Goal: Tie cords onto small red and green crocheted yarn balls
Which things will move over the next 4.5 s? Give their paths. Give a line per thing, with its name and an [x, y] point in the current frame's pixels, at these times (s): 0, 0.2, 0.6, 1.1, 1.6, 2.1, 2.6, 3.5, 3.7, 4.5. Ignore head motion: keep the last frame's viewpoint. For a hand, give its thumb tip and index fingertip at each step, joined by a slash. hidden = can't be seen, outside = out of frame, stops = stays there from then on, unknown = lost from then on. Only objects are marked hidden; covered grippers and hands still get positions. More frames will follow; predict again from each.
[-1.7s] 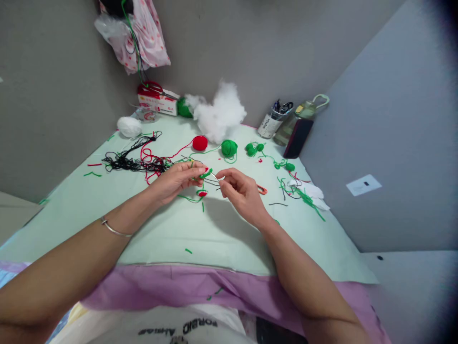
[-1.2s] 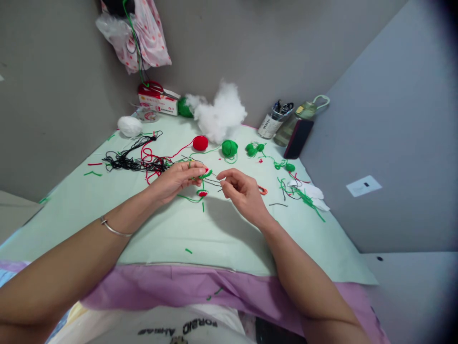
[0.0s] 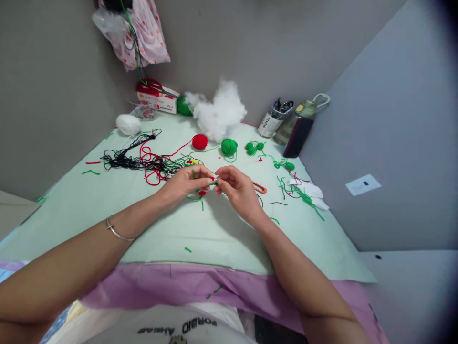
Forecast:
small red and green crocheted piece: [214, 182] [211, 185] [205, 191] [213, 193] [213, 193] [212, 193] [212, 191] [207, 176] stops
black yarn strand threaded on a needle: [259, 202] [259, 201] [258, 202] [239, 185] [239, 184] [239, 184] [239, 183] [213, 181] [213, 181] [211, 186]
left hand: [215, 181]/[212, 179] [217, 187]/[212, 186] [217, 200]/[212, 200] [218, 191]/[214, 192] [218, 191]/[214, 192] [217, 193]/[213, 192] [216, 191]/[213, 190] [210, 178]/[203, 174] [210, 179]/[204, 175] [206, 181]/[205, 179]
right hand: [218, 180]/[217, 176] [214, 185]/[212, 189] [213, 183]/[212, 186] [264, 149]/[265, 158] [272, 145]/[272, 157] [275, 144]/[275, 157] [275, 145]/[276, 156] [224, 182]/[220, 188] [223, 183]/[220, 188] [215, 186]/[211, 186]

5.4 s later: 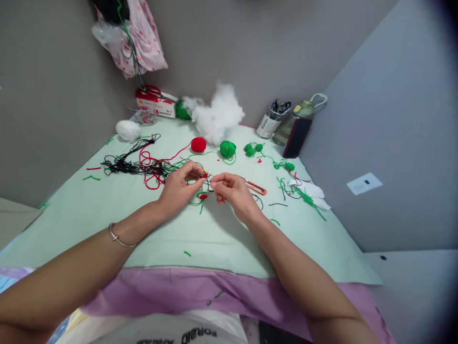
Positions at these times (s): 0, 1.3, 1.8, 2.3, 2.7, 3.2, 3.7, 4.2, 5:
small red and green crocheted piece: [205, 176] [209, 180] [209, 180] [204, 176] [205, 175] [207, 176] [212, 181] [214, 187] [213, 186]
black yarn strand threaded on a needle: [209, 186] [212, 185] [212, 193] [208, 191] [208, 192] [210, 193] [211, 192] [217, 196] [212, 196]
left hand: [205, 180]/[201, 177] [203, 181]/[206, 183] [206, 182]/[207, 183] [201, 178]/[201, 180] [204, 179]/[202, 180] [204, 180]/[203, 181] [213, 185]/[211, 180] [216, 190]/[214, 187] [216, 191]/[215, 188]
right hand: [209, 183]/[213, 183] [212, 188]/[215, 188] [211, 185]/[212, 186] [210, 188]/[205, 177] [208, 186]/[206, 179] [210, 184]/[211, 182] [217, 178]/[217, 184] [222, 171]/[225, 176] [220, 174]/[224, 178]

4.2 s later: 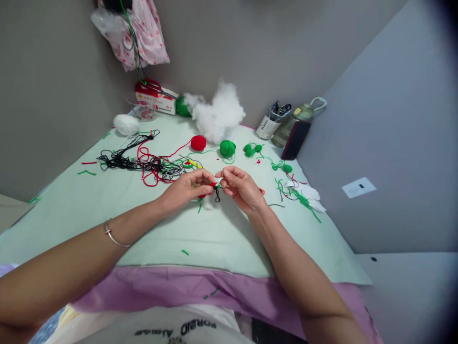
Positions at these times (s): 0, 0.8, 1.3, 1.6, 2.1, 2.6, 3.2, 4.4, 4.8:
small red and green crocheted piece: [214, 185] [214, 185] [213, 181] [210, 177] [209, 175] [211, 183] [211, 175] [213, 178] [214, 179]
black yarn strand threaded on a needle: [218, 195] [212, 195] [228, 184] [230, 185] [228, 183] [220, 188] [224, 183] stops
left hand: [216, 189]/[215, 185] [216, 190]/[215, 187] [216, 183]/[213, 180] [214, 179]/[211, 176] [210, 177]/[207, 172] [214, 178]/[210, 181] [213, 175]/[208, 179] [213, 179]/[211, 183] [213, 179]/[210, 179]
right hand: [223, 170]/[226, 175] [221, 172]/[225, 177] [238, 164]/[243, 168] [245, 163]/[250, 166] [245, 163]/[244, 159] [215, 184]/[209, 181] [231, 172]/[225, 162] [222, 179]/[221, 181] [219, 180]/[221, 181]

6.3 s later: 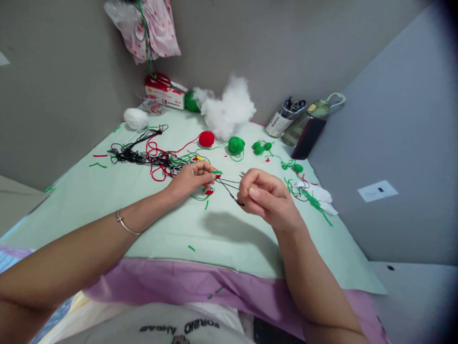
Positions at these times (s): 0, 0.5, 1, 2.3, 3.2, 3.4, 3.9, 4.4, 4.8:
small red and green crocheted piece: [217, 175] [220, 174] [220, 178] [229, 189] [225, 176] [223, 176] [220, 171] [221, 173] [223, 176]
black yarn strand threaded on a needle: [232, 190] [225, 182] [223, 184] [227, 184] [223, 184] [222, 186] [229, 181] [230, 184] [231, 186]
left hand: [220, 176]/[214, 175] [221, 174]/[217, 173] [223, 183]/[217, 183] [228, 187]/[225, 187] [224, 174]/[222, 180] [224, 181]/[220, 180] [221, 175]/[214, 175] [223, 175]/[216, 176] [222, 178]/[218, 177]
right hand: [248, 188]/[243, 196] [232, 178]/[227, 182] [228, 182]/[225, 188] [240, 166]/[242, 170] [227, 179]/[227, 182] [225, 177]/[230, 186] [238, 172]/[232, 161] [239, 171]/[231, 178] [239, 173]/[230, 181]

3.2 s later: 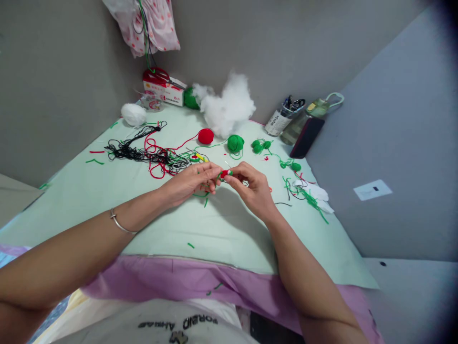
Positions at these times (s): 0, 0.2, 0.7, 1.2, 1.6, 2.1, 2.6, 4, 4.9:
black yarn strand threaded on a needle: [223, 182] [221, 184] [228, 179] [230, 182] [230, 183] [234, 185] [234, 185] hidden [226, 177]
left hand: [223, 172]/[222, 178] [223, 179]/[219, 178] [221, 172]/[214, 173] [222, 173]/[215, 174] [222, 175]/[217, 175] [222, 176]/[220, 175] [222, 174]/[219, 174] [222, 181]/[215, 180] [222, 174]/[214, 171]
right hand: [226, 177]/[226, 180] [225, 175]/[229, 184] [238, 170]/[231, 159] [238, 169]/[231, 176] [238, 171]/[230, 179] [230, 176]/[229, 178] [230, 175]/[227, 175] [229, 177]/[222, 180] [230, 177]/[228, 184]

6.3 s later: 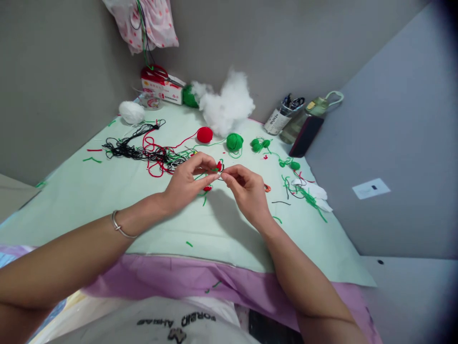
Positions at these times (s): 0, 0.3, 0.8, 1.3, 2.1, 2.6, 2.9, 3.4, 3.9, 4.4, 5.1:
small red and green crocheted piece: [220, 166] [221, 168] [222, 170] [224, 178] [219, 174] [221, 174] [220, 176] [221, 178] [221, 180] [223, 183] [221, 180]
black yarn strand threaded on a needle: [220, 178] [217, 177] [219, 177] [222, 169] hidden hidden [225, 184] [254, 203] [249, 197] [253, 203] [226, 186]
left hand: [219, 175]/[214, 171] [217, 173]/[215, 169] [216, 176]/[217, 178] [213, 177]/[220, 180] [226, 179]/[218, 178] [224, 176]/[218, 172] [222, 175]/[219, 174] [223, 177]/[221, 175] [223, 178]/[221, 179] [226, 180]/[223, 181] [223, 178]/[220, 175]
right hand: [223, 175]/[222, 179] [221, 176]/[221, 182] [221, 174]/[225, 180] [228, 175]/[227, 169] [228, 174]/[224, 176] [228, 173]/[222, 169] [224, 177]/[223, 177] [233, 182]/[224, 176] [236, 182]/[226, 177] [232, 181]/[226, 182] [225, 179]/[223, 173]

